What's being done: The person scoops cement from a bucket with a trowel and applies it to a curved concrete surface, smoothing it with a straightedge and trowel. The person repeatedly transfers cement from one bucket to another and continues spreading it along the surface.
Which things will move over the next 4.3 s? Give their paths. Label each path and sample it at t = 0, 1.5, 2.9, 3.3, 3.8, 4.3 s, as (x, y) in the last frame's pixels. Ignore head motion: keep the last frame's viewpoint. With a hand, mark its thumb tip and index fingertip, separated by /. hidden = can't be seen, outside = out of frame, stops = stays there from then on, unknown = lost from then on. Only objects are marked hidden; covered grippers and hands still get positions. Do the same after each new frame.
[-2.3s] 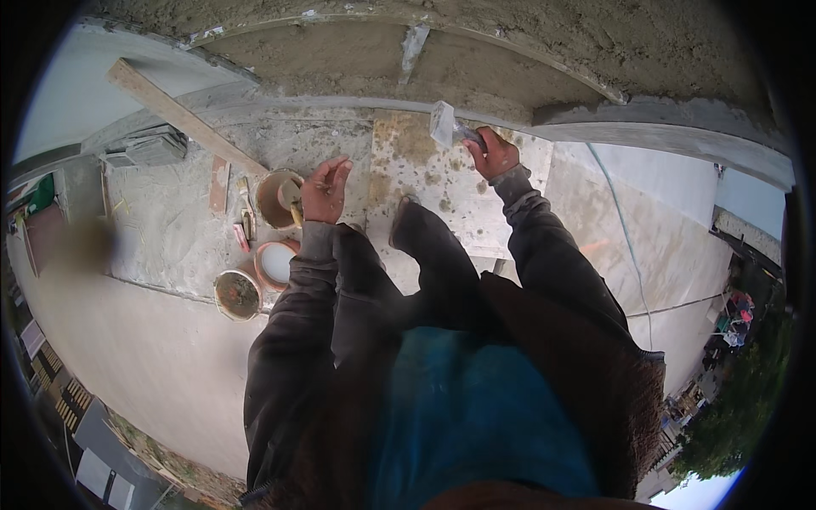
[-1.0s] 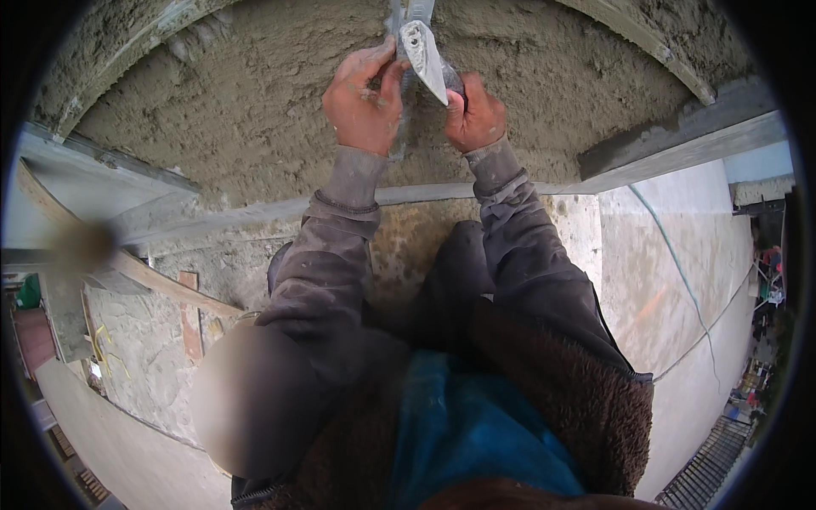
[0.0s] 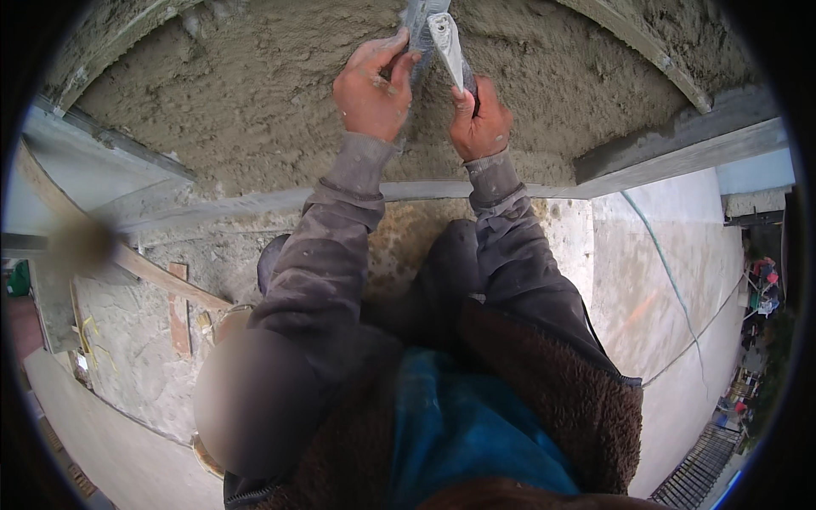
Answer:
small metal hatchet with dark handle: (455, 64) (445, 157) (437, 153) (433, 141) (432, 158) (430, 142)
left hand: (408, 54)/(409, 34) (395, 101)/(385, 92) (399, 101)/(392, 97) stops
right hand: (452, 87)/(462, 80) (450, 169)/(458, 154) (450, 166)/(466, 150) (446, 156)/(464, 140) (443, 169)/(462, 152) (446, 158)/(469, 147)

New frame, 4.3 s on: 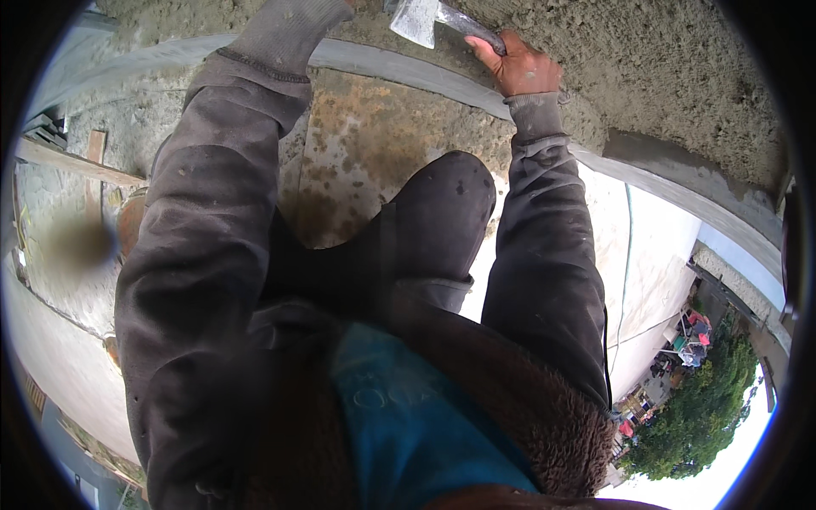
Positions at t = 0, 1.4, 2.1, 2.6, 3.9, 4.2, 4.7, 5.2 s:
small metal hatchet with dark handle: (451, 19) (444, 34) (487, 66) (734, 173) (743, 165) (735, 74) hidden hidden
right hand: (466, 48)/(503, 49) (455, 59)/(494, 66) (482, 88)/(481, 107) (723, 172)/(708, 139) (734, 154)/(718, 128) (713, 65)/(689, 46) unknown

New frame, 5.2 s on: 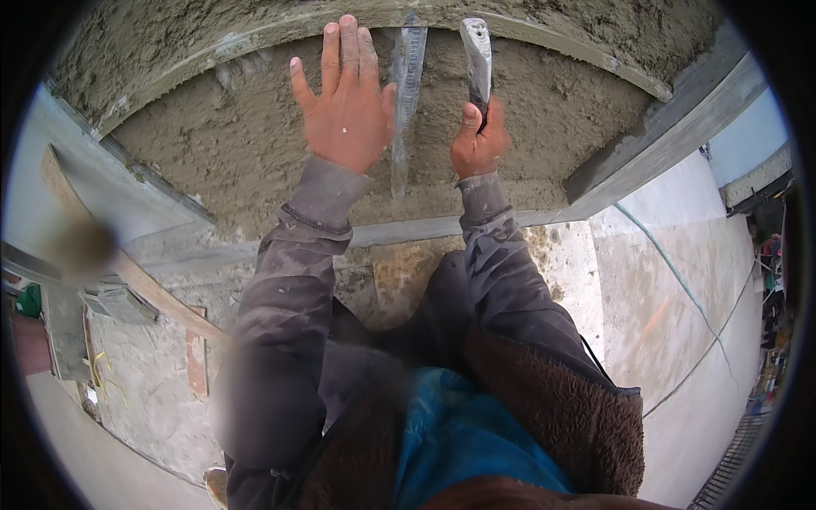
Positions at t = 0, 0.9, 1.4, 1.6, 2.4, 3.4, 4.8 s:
small metal hatchet with dark handle: (478, 79) (460, 69) (172, 124) (145, 125) (144, 131) (146, 121) hidden
left hand: (389, 83)/(365, 33) (351, 80)/(315, 32) (150, 134)/(115, 117) (147, 145)/(115, 123) (154, 140)/(116, 121) (155, 147)/(122, 128) unknown
right hand: (464, 100)/(473, 89) (452, 109)/(459, 101) (229, 132)/(189, 117) (201, 132)/(155, 130) (200, 124)/(153, 124) (207, 127)/(157, 125) unknown

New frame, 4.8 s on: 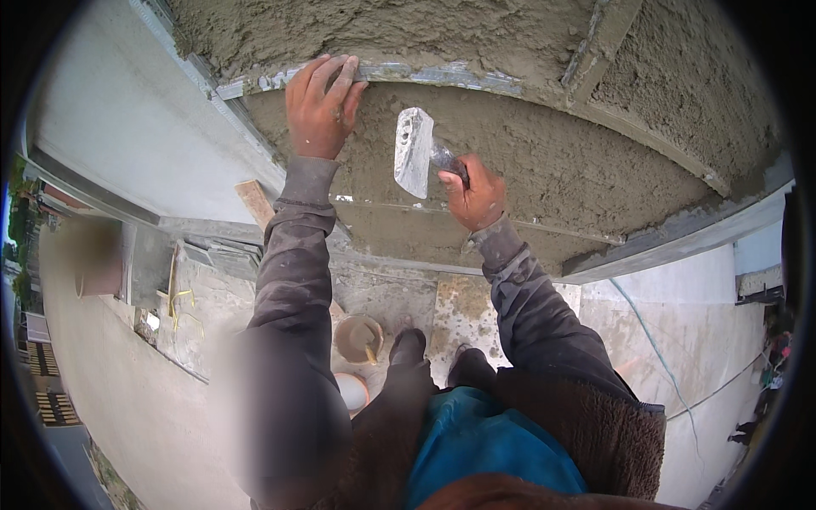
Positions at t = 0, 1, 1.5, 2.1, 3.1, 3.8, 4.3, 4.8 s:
small metal hatchet with dark handle: (431, 156) (435, 139) (438, 129) (510, 193) (664, 211) (666, 187) (668, 186) (669, 180)
left hand: (357, 85)/(356, 58) (361, 86)/(366, 67) (362, 84)/(365, 66) (377, 84)/(378, 60) (624, 113)/(592, 106) (623, 112)/(586, 101) stops
right hand: (435, 175)/(453, 165) (432, 156)/(455, 160) (436, 152)/(459, 160) (507, 208)/(505, 218) (660, 209)/(642, 204) (661, 196)/(642, 193) (664, 190)/(643, 187) (661, 185)/(641, 184)

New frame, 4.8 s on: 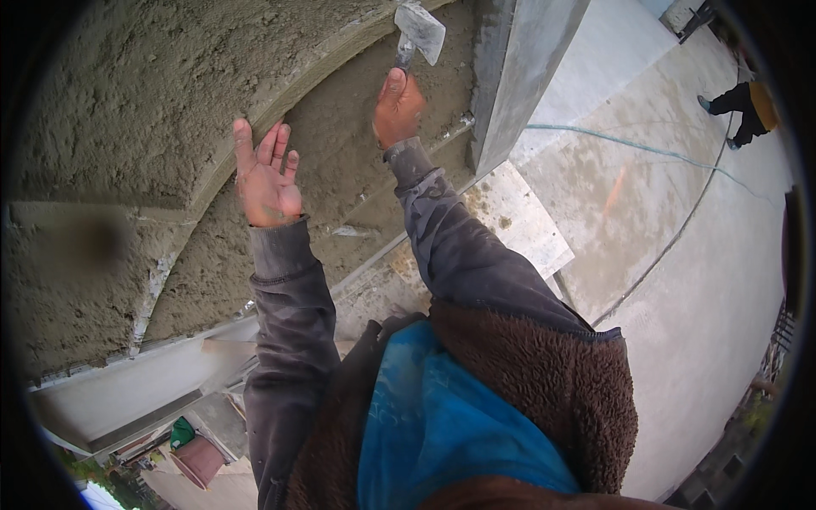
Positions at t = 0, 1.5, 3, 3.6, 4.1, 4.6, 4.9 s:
small metal hatchet with dark handle: (408, 51) (221, 243) (168, 309) (62, 390) (56, 380) (60, 382) (78, 373)
left hand: (239, 126)/(241, 126) (235, 330)/(243, 317) (214, 358)/(218, 346) (80, 343)/(78, 351) (79, 344)/(77, 351) (80, 341)/(79, 350) (77, 353)/(74, 366)
right hand: (397, 73)/(387, 90) (236, 250)/(276, 240) (181, 318)/(198, 303) (72, 367)/(63, 388) (66, 365)/(56, 372) (73, 371)/(59, 369) (103, 374)/(72, 371)

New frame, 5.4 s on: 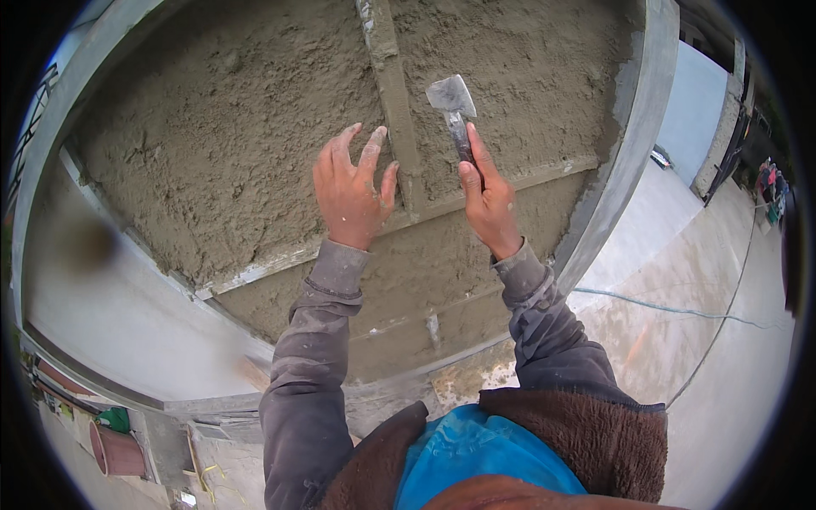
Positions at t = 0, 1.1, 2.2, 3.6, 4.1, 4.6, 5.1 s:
small metal hatchet with dark handle: (458, 127) (445, 95) (422, 84) (452, 212) (440, 196) (440, 197) (462, 210)
left hand: (389, 167)/(383, 132) (393, 268)/(387, 244) (428, 221)/(412, 176) (397, 143)/(382, 133) (397, 140)/(382, 132) (398, 139)/(384, 130) (401, 153)/(389, 145)
right hand: (461, 168)/(469, 128) (445, 124)/(456, 84) (425, 115)/(433, 77) (445, 231)/(452, 201) (443, 222)/(450, 192) (443, 223)/(448, 195) (458, 237)/(463, 213)

